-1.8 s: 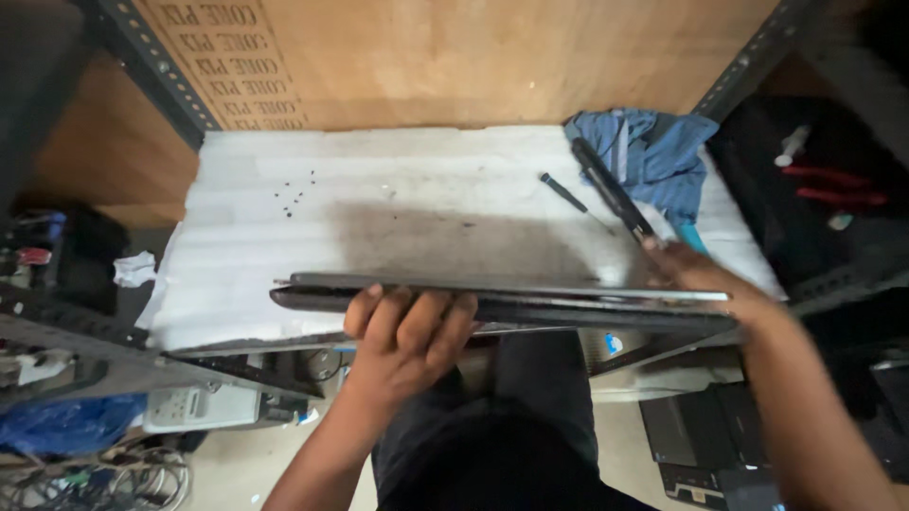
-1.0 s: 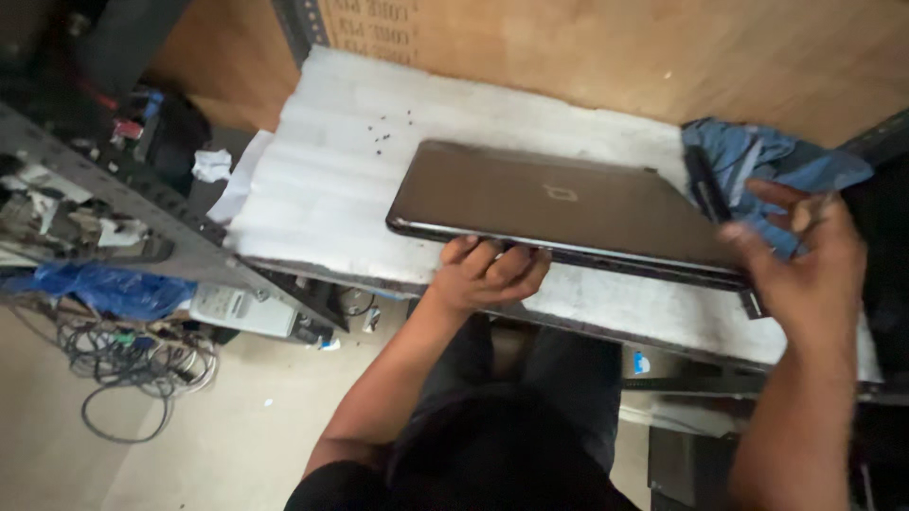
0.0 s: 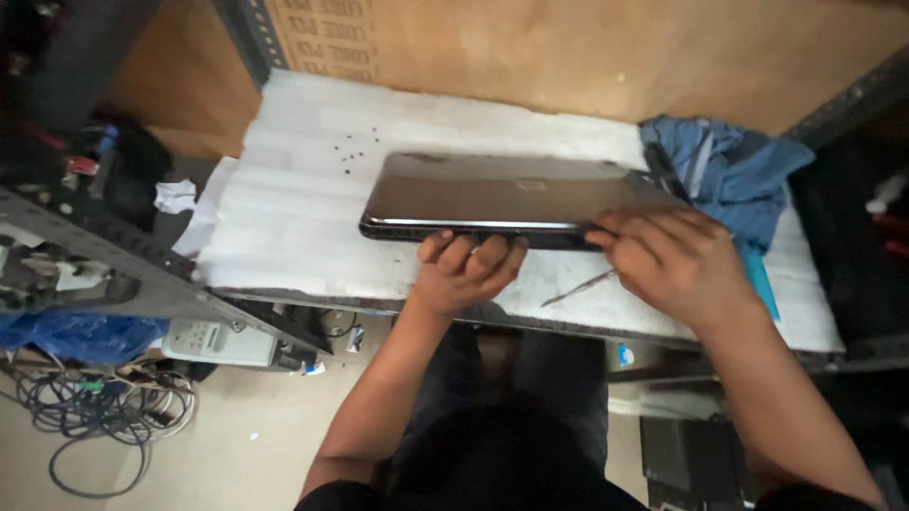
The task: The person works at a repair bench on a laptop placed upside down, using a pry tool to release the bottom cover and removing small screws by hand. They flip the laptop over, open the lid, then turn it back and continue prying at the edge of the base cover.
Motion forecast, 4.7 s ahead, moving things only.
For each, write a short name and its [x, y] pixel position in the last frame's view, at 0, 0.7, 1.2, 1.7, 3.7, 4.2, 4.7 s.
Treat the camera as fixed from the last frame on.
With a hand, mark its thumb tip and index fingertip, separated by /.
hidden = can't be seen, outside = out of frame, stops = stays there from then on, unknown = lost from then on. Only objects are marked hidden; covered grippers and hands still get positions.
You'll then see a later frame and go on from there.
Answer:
black laptop: [525, 202] [532, 200] [527, 194] [520, 202] [507, 187] [506, 193] [507, 198]
thin metal pry tool: [604, 277] [597, 275] [611, 258] [624, 228] hidden hidden [649, 103]
left hand: [509, 244]/[522, 249] [510, 242]/[520, 237] [514, 231]/[519, 223] [502, 239]/[509, 237] [483, 336]/[496, 320] [473, 360]/[485, 342] [466, 351]/[479, 330]
right hand: [601, 238]/[633, 256] [597, 222]/[626, 247] [605, 221]/[641, 242] [622, 220]/[627, 210] unknown

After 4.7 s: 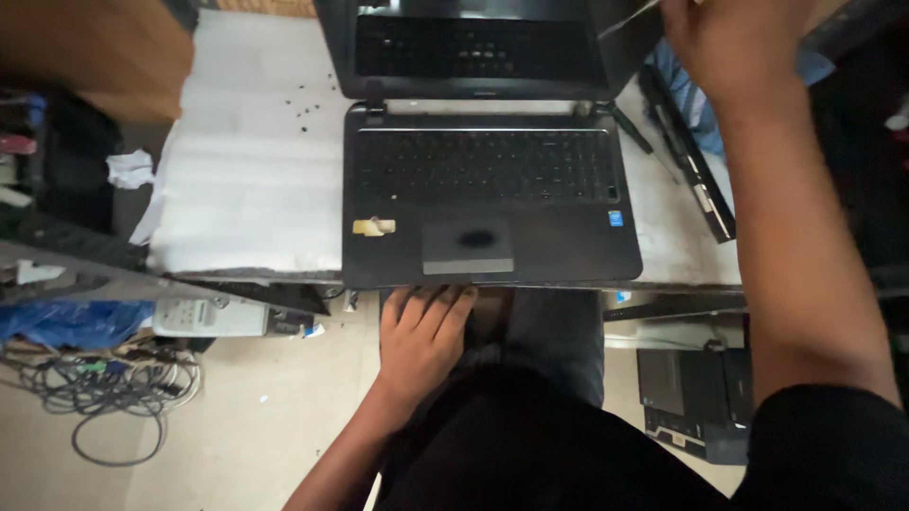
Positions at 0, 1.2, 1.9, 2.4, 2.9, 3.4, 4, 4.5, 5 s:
black laptop: [487, 139] [481, 131] [480, 134] [472, 136] [474, 135] [477, 129] stops
thin metal pry tool: [646, 9] [522, 323] [525, 320] [449, 186] [300, 134] [285, 157] [296, 138] [293, 88] [299, 119]
left hand: [456, 310]/[468, 288] [439, 316]/[428, 321] [376, 278]/[348, 278] [378, 286]/[346, 284] [382, 285]/[343, 293] [381, 287]/[345, 291] [383, 286]/[349, 280] stops
right hand: [686, 3]/[693, 5] [493, 281]/[516, 281] [489, 283]/[525, 290] [459, 201]/[453, 203] [308, 154]/[314, 154] [288, 181]/[308, 174] [303, 165]/[320, 144] [296, 117]/[317, 103] [305, 157]/[323, 135]

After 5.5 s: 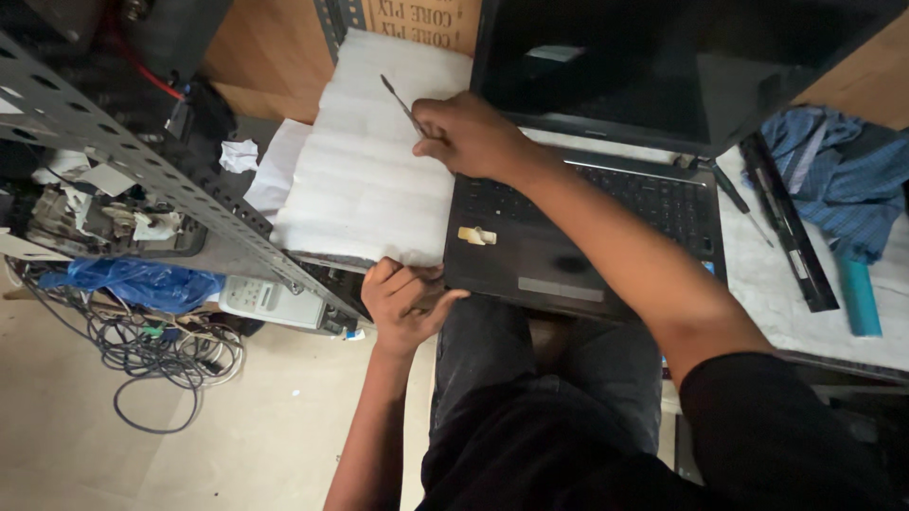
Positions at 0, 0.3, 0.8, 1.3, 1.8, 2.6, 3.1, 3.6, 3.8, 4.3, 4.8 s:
thin metal pry tool: [418, 125] [462, 120] [442, 125] [407, 138] [416, 123] [410, 115] [415, 108] [402, 107] [465, 61] outside [903, 111]
left hand: [468, 294]/[438, 285] [468, 294]/[436, 290] [468, 292]/[439, 280] [468, 292]/[441, 278] [470, 290]/[440, 284] [467, 287]/[440, 280] [468, 283]/[441, 275] [467, 286]/[430, 294] [466, 285]/[435, 287] [458, 293]/[431, 270] [467, 286]/[440, 257]
right hand: [415, 154]/[435, 137] [442, 134]/[453, 126] [430, 149]/[452, 137] [424, 157]/[423, 140] [422, 146]/[429, 131] [429, 136]/[421, 123] [439, 127]/[432, 117] [409, 117]/[406, 111] [461, 72]/[454, 67] [866, 147]/[907, 125] [818, 51]/[824, 79]

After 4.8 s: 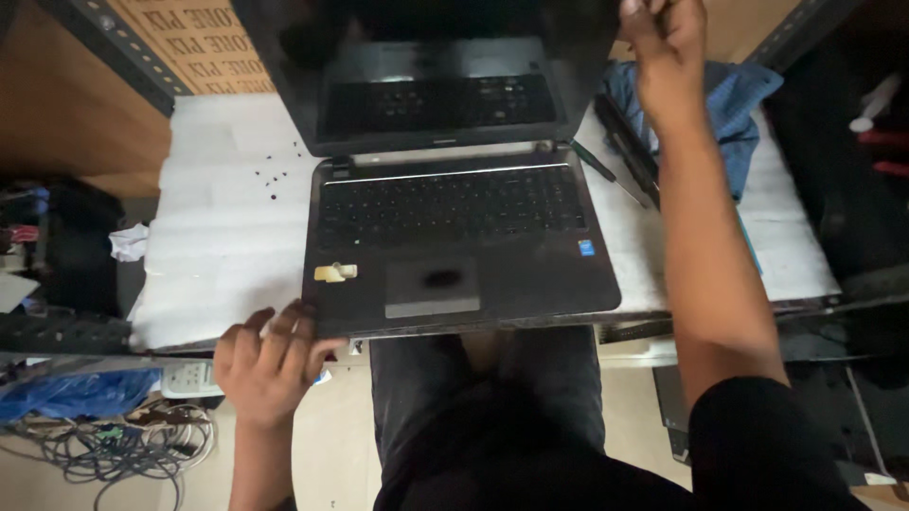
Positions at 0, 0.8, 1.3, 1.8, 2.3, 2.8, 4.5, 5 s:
black laptop: [447, 168] [457, 150] [457, 144] [455, 79] [442, 33] [436, 44] [434, 185] [422, 182]
thin metal pry tool: [716, 45] outside outside outside outside [614, 22] hidden hidden
left hand: [344, 331]/[306, 311] [341, 286]/[296, 261] [325, 264]/[286, 236] [230, 37]/[227, 85] outside outside [311, 137]/[286, 163] [287, 131]/[281, 141]
right hand: [626, 1]/[643, 27] [618, 9]/[655, 28] outside/[628, 17] outside/[621, 3] [600, 2]/outside [604, 0]/outside [597, 82]/[600, 93] [588, 103]/[597, 103]

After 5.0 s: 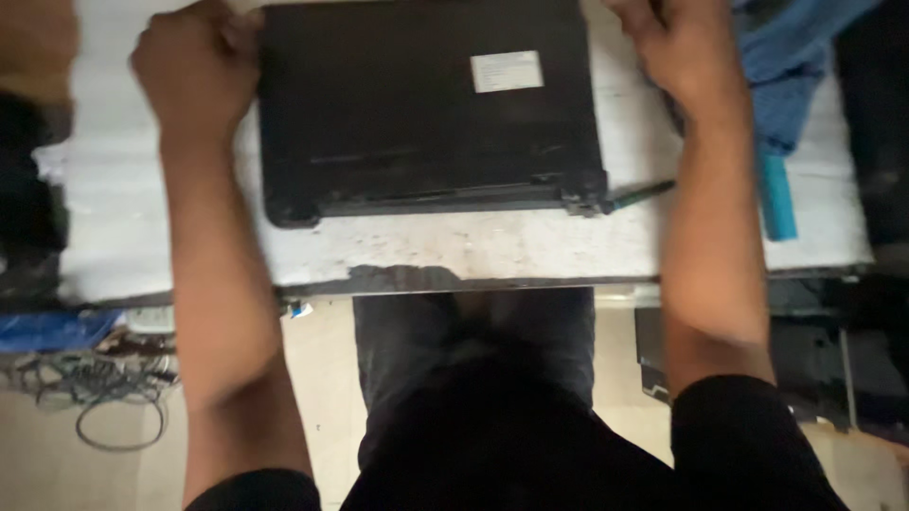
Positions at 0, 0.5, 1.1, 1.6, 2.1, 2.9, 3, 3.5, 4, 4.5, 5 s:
thin metal pry tool: hidden [523, 82] [654, 102] [666, 147] [694, 151] [624, 154] [643, 133] [643, 185] [648, 132] [667, 163] [686, 162]
left hand: [239, 26]/[233, 39] [254, 13]/[244, 15] [253, 30]/[244, 39] [259, 33]/[242, 37] [461, 152]/[443, 79] [568, 221]/[580, 124] [568, 221]/[580, 124] [563, 212]/[575, 134] [566, 217]/[578, 128] stops
right hand: [627, 10]/[637, 11] [496, 115]/[473, 117] [616, 122]/[613, 125] [606, 165]/[618, 168] [616, 190]/[614, 183] [587, 177]/[596, 170] [595, 176]/[602, 167] [576, 196]/[595, 185] [598, 169]/[605, 165] [630, 173]/[615, 165] [639, 188]/[612, 187]

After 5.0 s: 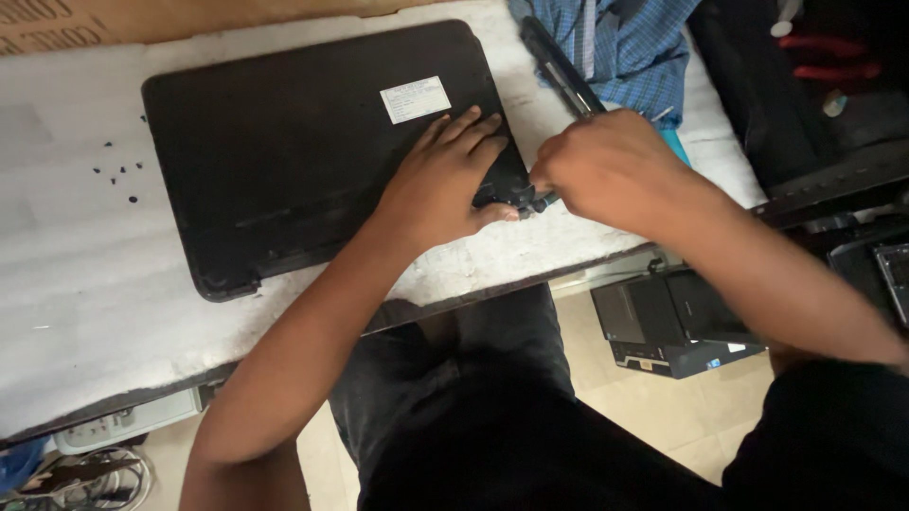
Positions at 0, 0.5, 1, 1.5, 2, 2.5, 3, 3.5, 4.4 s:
thin metal pry tool: [604, 148] [581, 147] [601, 213] [597, 204] [586, 182] [619, 172] [592, 142] [602, 178] [591, 210]
left hand: [514, 221]/[498, 137] [511, 222]/[503, 141] [512, 220]/[512, 152] [511, 219]/[520, 178] [511, 206]/[515, 160] [507, 209]/[514, 167] [506, 207]/[520, 159] [494, 211]/[520, 149] [500, 201]/[519, 177]
right hand: [569, 180]/[545, 184] [538, 187]/[545, 186] [545, 205]/[525, 191] [538, 197]/[532, 192] [519, 179]/[522, 168] [562, 194]/[550, 188] [553, 186]/[555, 185] [537, 190]/[541, 173] [535, 188]/[548, 190]

